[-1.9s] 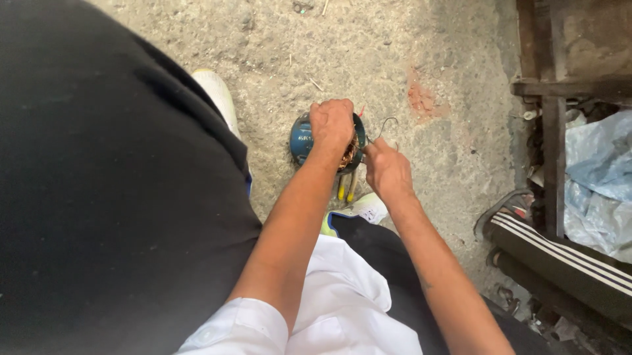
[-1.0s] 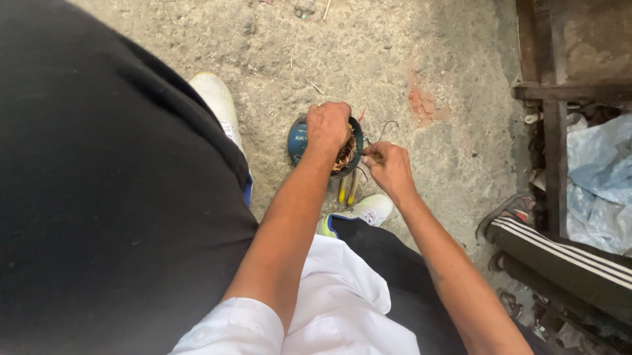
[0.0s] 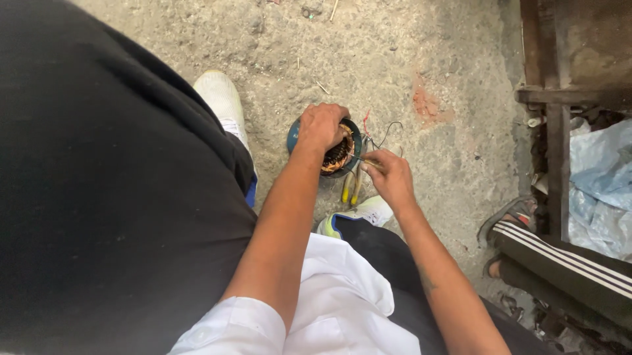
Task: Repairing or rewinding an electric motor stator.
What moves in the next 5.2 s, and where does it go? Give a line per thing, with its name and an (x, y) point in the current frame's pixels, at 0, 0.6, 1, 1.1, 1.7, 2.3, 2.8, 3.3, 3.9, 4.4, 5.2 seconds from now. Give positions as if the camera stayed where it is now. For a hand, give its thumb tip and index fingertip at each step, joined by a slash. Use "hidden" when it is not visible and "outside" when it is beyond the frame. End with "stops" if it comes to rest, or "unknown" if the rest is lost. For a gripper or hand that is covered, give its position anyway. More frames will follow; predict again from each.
right hand: (363, 167)/(363, 157) (363, 164)/(364, 157) (365, 160)/(368, 156) (366, 160)/(369, 157) (365, 159)/(366, 155) (365, 155)/(368, 149) (360, 157)/(371, 147) (360, 157)/(371, 148) (359, 159)/(369, 150) (356, 160)/(371, 157) (356, 163)/(371, 160)

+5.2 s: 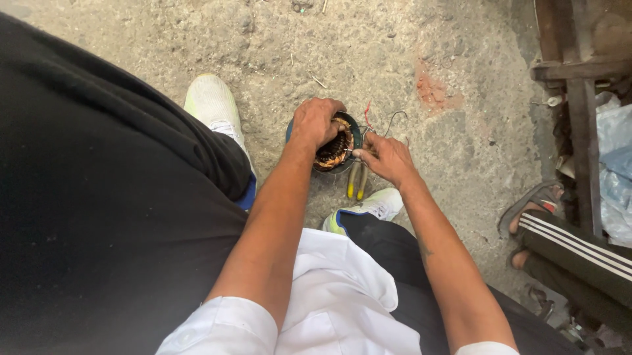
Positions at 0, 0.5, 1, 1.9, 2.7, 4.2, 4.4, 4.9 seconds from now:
small yellow-handled screwdriver: (361, 151) (377, 160) (366, 157) (368, 155) (367, 151) (366, 154) (373, 161) (383, 156)
left hand: (338, 126)/(343, 110) (339, 125)/(343, 111) (339, 125)/(341, 112) (335, 139)/(345, 101) (341, 144)/(346, 98) (338, 143)/(345, 105) stops
right hand: (356, 156)/(371, 152) (356, 173)/(367, 160) (357, 155)/(362, 150) (357, 154)/(364, 147) (359, 148)/(366, 147) (356, 153)/(361, 147) (360, 158)/(363, 153) (366, 152)/(367, 150)

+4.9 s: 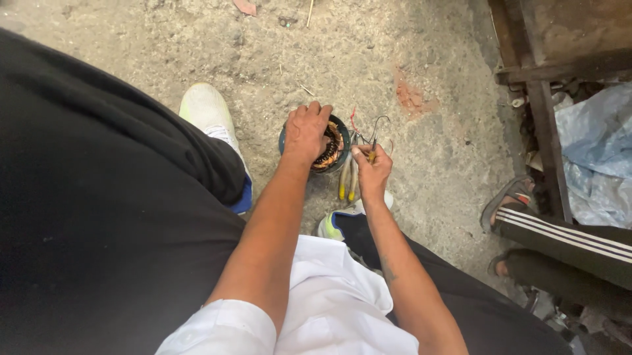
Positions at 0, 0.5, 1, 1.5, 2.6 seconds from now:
small yellow-handled screwdriver: (372, 154) (379, 156) (376, 176) (363, 178) (356, 169)
left hand: (324, 140)/(329, 109) (341, 148)/(340, 145) (342, 162)/(342, 165) (342, 173)/(340, 169) (343, 156)/(346, 159)
right hand: (355, 151)/(356, 149) (365, 153)/(362, 152) (363, 177)/(363, 178) (363, 174)/(366, 168) (356, 168)/(357, 166)

